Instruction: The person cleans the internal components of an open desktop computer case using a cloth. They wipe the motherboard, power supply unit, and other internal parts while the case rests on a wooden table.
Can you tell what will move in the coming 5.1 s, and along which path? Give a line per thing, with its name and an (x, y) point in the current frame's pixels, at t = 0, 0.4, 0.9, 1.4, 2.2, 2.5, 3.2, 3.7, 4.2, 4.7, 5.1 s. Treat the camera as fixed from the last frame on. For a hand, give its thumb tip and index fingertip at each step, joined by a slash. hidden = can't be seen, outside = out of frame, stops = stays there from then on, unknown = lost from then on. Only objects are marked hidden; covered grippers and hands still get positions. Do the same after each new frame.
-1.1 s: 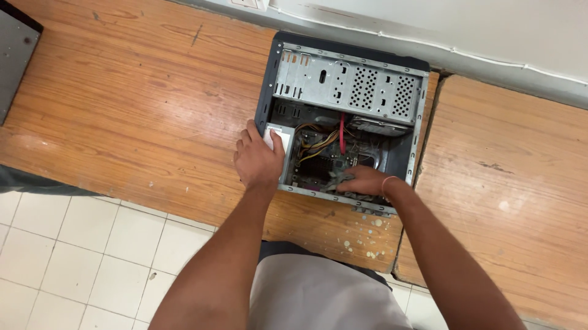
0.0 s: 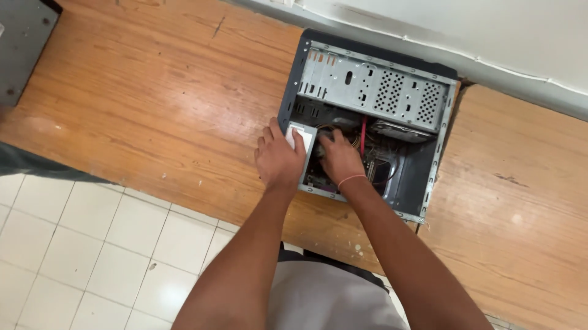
grey-green cleaning cloth: (322, 144) (336, 171) (357, 157) (355, 164) (317, 170) (333, 180) (326, 174) (353, 185) (367, 174) (388, 201) (393, 195)
left hand: (294, 130)/(272, 118) (293, 130)/(270, 118) (295, 132)/(272, 120) (295, 131)/(272, 119) (296, 131)/(274, 119) (296, 131)/(274, 118) (295, 127)/(272, 115) (299, 127)/(277, 116) (356, 173)/(365, 145) (378, 200)/(382, 186) (390, 203)/(391, 190)
right hand: (324, 161)/(322, 139) (339, 179)/(340, 160) (355, 162)/(360, 145) (353, 170)/(362, 152) (309, 182)/(310, 168) (335, 190)/(326, 177) (324, 187)/(317, 171) (358, 195)/(350, 182) (356, 183)/(374, 162) (456, 178)/(479, 175) (477, 200)/(446, 199)

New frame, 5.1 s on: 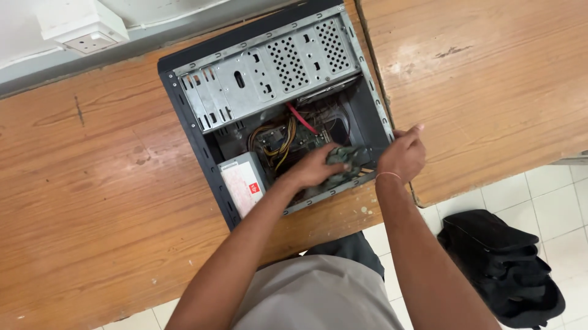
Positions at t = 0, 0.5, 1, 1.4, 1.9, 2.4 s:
grey-green cleaning cloth: (347, 158) (349, 119) (368, 135) (355, 117) (358, 117) (369, 139)
left hand: (348, 169)/(343, 152) (347, 113)/(342, 110) (378, 145)/(362, 125) (362, 127)/(352, 110) (365, 126)/(346, 109) (378, 148)/(376, 142)
right hand: (422, 125)/(395, 133) (411, 121)/(390, 136) stops

